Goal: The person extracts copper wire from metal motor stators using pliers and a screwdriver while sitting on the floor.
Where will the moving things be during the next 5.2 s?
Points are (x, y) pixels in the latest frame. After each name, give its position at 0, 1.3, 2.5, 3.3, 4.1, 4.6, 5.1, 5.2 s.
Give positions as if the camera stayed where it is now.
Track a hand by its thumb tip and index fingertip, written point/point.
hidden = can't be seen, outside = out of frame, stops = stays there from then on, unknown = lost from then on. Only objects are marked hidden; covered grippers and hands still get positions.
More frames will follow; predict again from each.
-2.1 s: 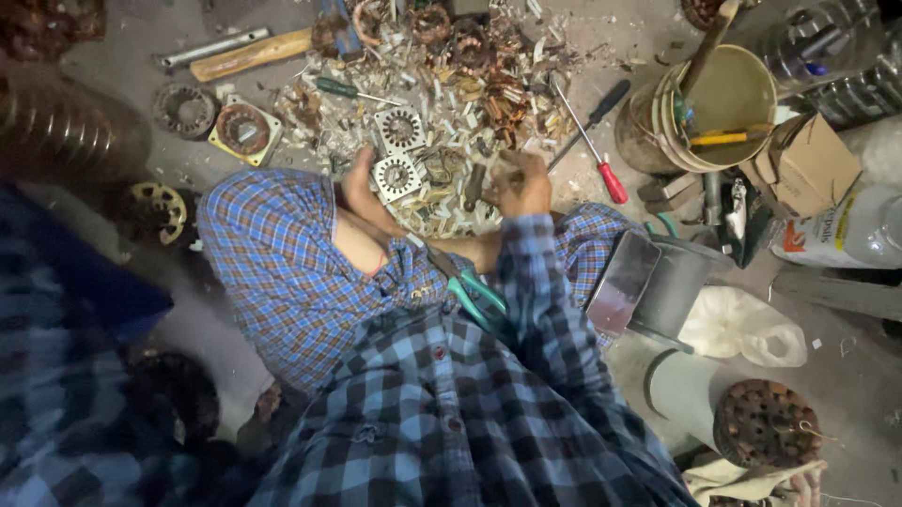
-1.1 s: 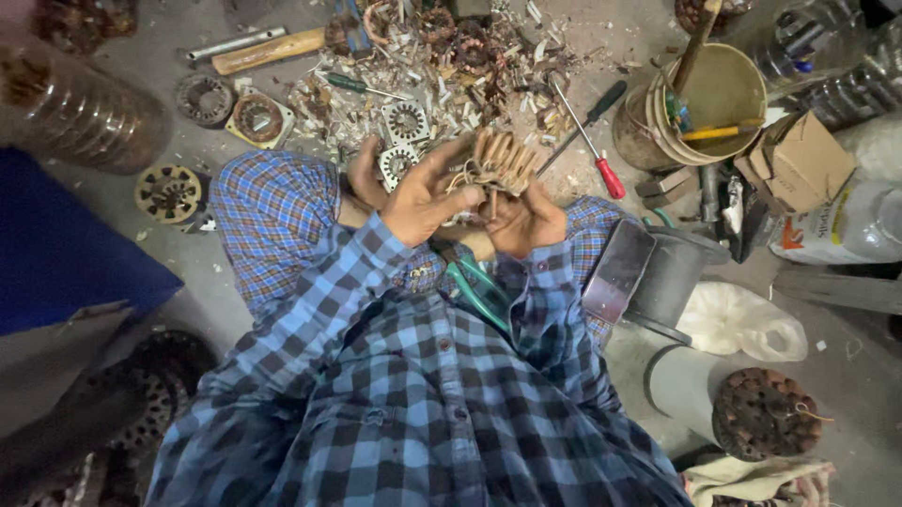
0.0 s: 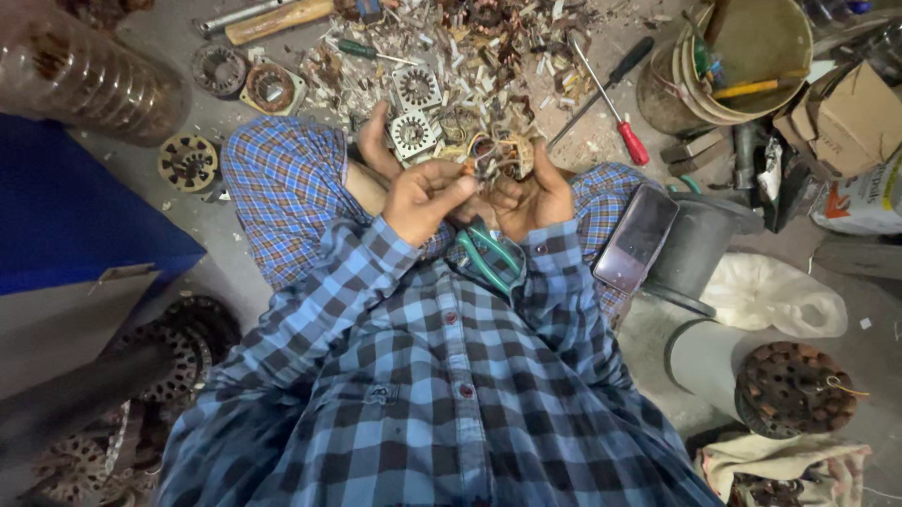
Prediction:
copper wire winding bundle: (498, 158) (435, 177) (399, 185) (418, 193) (416, 200) (423, 187) (433, 169) (430, 166)
teal-handled pliers: (482, 251) (471, 237) (495, 210) (512, 209) (496, 237) (495, 221) stops
left hand: (463, 187)/(468, 178) (427, 166)/(426, 154) (423, 189)/(394, 189) (418, 187)/(419, 166) (431, 196)/(428, 179) (437, 186)/(425, 169) (412, 183)/(391, 145) (414, 185)/(373, 122)
right hand: (545, 143)/(511, 139) (472, 270)/(483, 252) (517, 243)/(503, 208) (540, 249)/(516, 204) (494, 270)/(502, 233) (512, 266)/(509, 215) stops

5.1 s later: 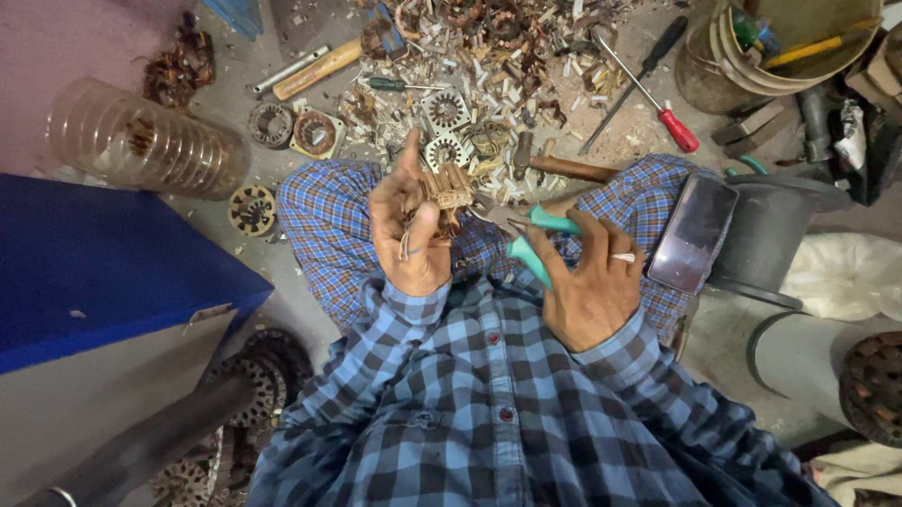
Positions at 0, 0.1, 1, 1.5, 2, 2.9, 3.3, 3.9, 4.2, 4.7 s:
copper wire winding bundle: (443, 196) (439, 194) (446, 187) (446, 189) (452, 192) (452, 196) (459, 213) (441, 204) stops
teal-handled pliers: (526, 232) (524, 231) (525, 221) (527, 222) (530, 226) (513, 243) (498, 268) (523, 238) stops
left hand: (427, 211)/(405, 177) (429, 212)/(385, 158) (434, 203)/(419, 164) (444, 213)/(423, 175) (454, 217)/(432, 181) (447, 211)/(440, 165) (462, 203)/(473, 170) (416, 188)/(431, 148) (427, 197)/(430, 155) (434, 200)/(432, 157)
right hand: (551, 280)/(530, 227) (550, 280)/(532, 227) (557, 272)/(532, 216) (551, 276)/(535, 217) (553, 273)/(538, 219) (507, 280)/(513, 272) (487, 314)/(489, 297) (541, 278)/(530, 236) (544, 272)/(525, 226) (550, 277)/(532, 229)

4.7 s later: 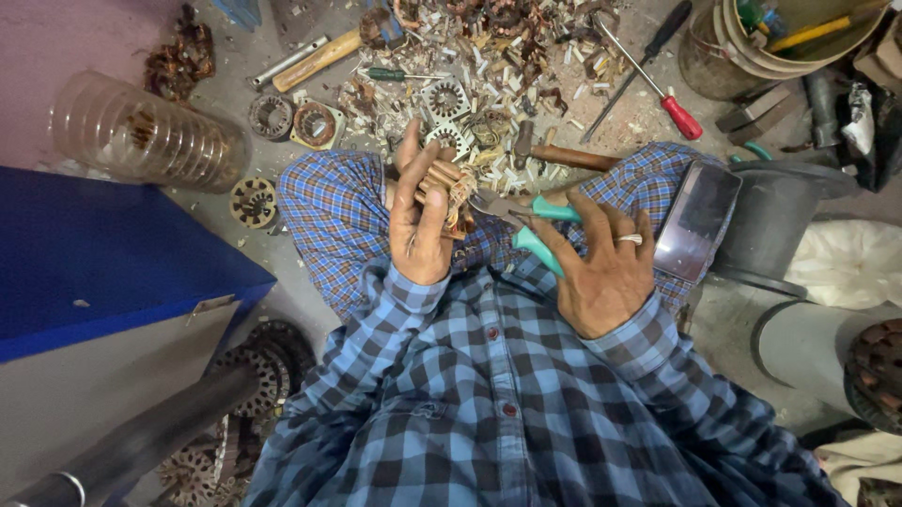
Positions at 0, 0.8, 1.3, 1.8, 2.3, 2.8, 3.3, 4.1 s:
copper wire winding bundle: (448, 192) (452, 196) (457, 203) (448, 211) (448, 206) (452, 214) (456, 218) (463, 222)
teal-handled pliers: (527, 223) (531, 225) (510, 248) (545, 245) (520, 235) (519, 233) (531, 232) (528, 238)
left hand: (436, 192)/(434, 148) (451, 200)/(442, 156) (436, 190)/(453, 157) (424, 186)/(442, 161) (429, 187)/(441, 156) (435, 192)/(450, 166) (450, 198)/(464, 195) (442, 190)/(468, 188)
right hand: (554, 269)/(536, 220) (559, 258)/(539, 220) (509, 310)/(535, 299) (540, 277)/(531, 247) (548, 278)/(525, 233) (557, 277)/(535, 231) (567, 261)/(560, 242) (573, 285)/(536, 238)

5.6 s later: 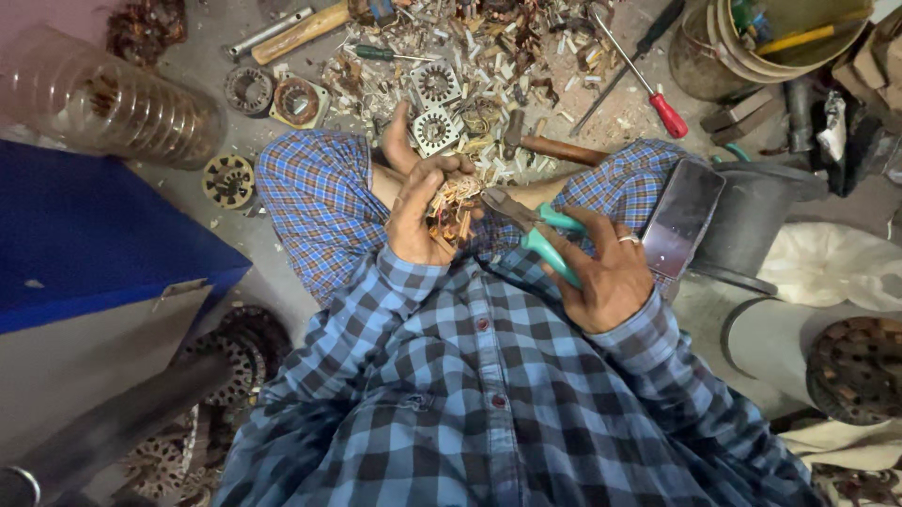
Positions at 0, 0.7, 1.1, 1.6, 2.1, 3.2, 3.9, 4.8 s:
copper wire winding bundle: (454, 207) (459, 222) (458, 219) (463, 221) (437, 198) (483, 221) (527, 225) (576, 247)
teal-handled pliers: (536, 227) (529, 253) (524, 250) (523, 251) (536, 244) (527, 252) stops
left hand: (430, 174)/(450, 161) (449, 187)/(465, 191) (453, 180)/(465, 184) (464, 197)/(480, 204) (409, 166)/(422, 148) (464, 181)/(508, 183) (506, 218)/(512, 216) (445, 144)/(447, 122)
right hand: (550, 271)/(541, 224) (528, 297)/(548, 287) (524, 285)/(525, 274) (515, 273)/(525, 279) (536, 282)/(535, 249) (506, 267)/(529, 208) (548, 233)/(541, 210) (575, 238)/(587, 229)

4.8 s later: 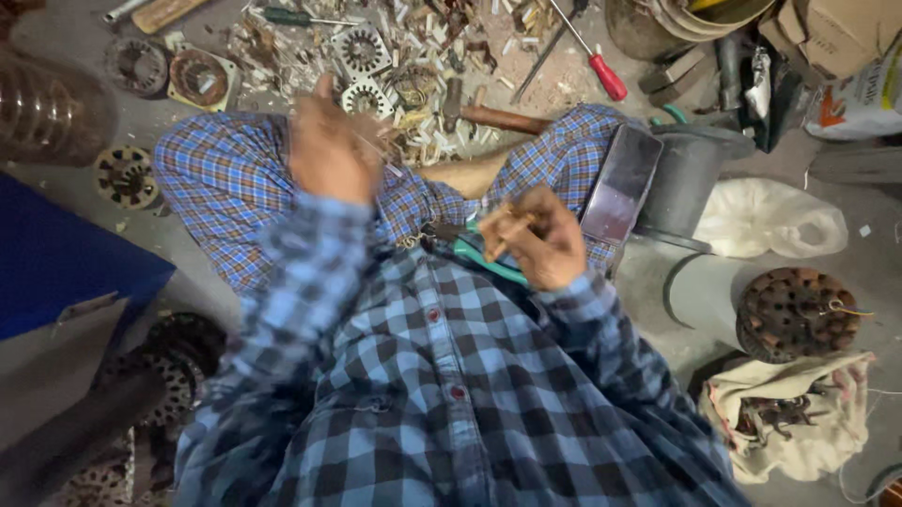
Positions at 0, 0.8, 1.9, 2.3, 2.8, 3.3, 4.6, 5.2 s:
copper wire winding bundle: (507, 228) (439, 173) (422, 183) (419, 161) (405, 144) (416, 144) (426, 147) (430, 147)
teal-handled pliers: (471, 248) (471, 248) (471, 248) (451, 240) (486, 248) (480, 157) (496, 150) (499, 152)
left hand: (356, 128)/(356, 104) (416, 161)/(425, 150) (435, 204)/(420, 179) (421, 182)/(411, 159) (403, 172)/(398, 143) (415, 166)/(406, 152) (416, 175)/(417, 139) (414, 161)/(419, 148)
right hand: (505, 219)/(515, 208) (464, 178)/(475, 153) (463, 244)/(474, 216) (487, 250)/(489, 239) (529, 262)/(519, 242) (534, 218)/(517, 162) (526, 207)/(514, 154) (535, 212)/(517, 163)

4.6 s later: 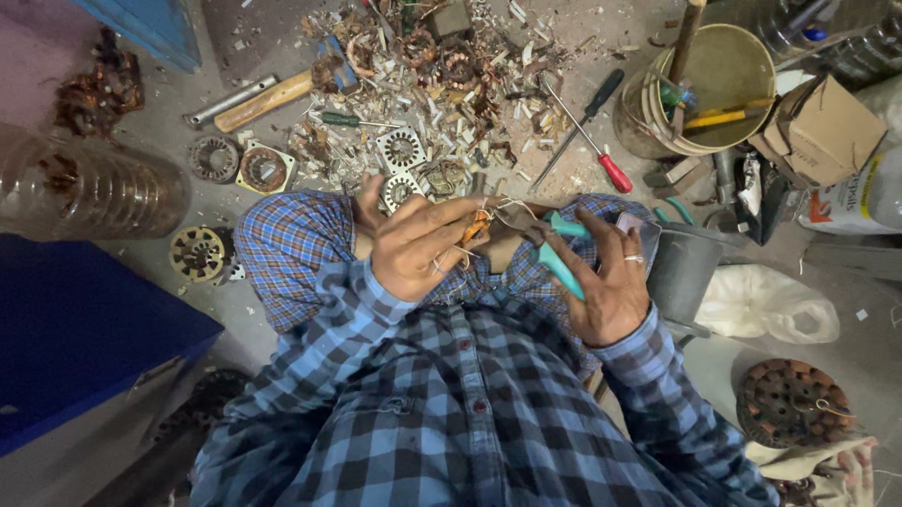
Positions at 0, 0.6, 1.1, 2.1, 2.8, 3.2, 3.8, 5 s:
copper wire winding bundle: (475, 225) (480, 227) (484, 231) (483, 241) (476, 241) (464, 241) (472, 245) (451, 253)
teal-handled pliers: (550, 241) (552, 243) (567, 240) (576, 245) (560, 247) (540, 246) (511, 280) hidden
left hand: (465, 249)/(469, 219) (465, 237)/(471, 227) (492, 252)/(484, 234) (483, 265)/(482, 240) (488, 255)/(477, 235) (471, 260)/(464, 237) (480, 262)/(470, 236) (444, 250)/(456, 246)
right hand: (561, 280)/(552, 233) (570, 285)/(554, 241) (569, 284)/(559, 246) (611, 279)/(595, 256) (545, 275)/(527, 266) (560, 280)/(543, 237) (533, 316)/(507, 341) (477, 245)/(475, 228)

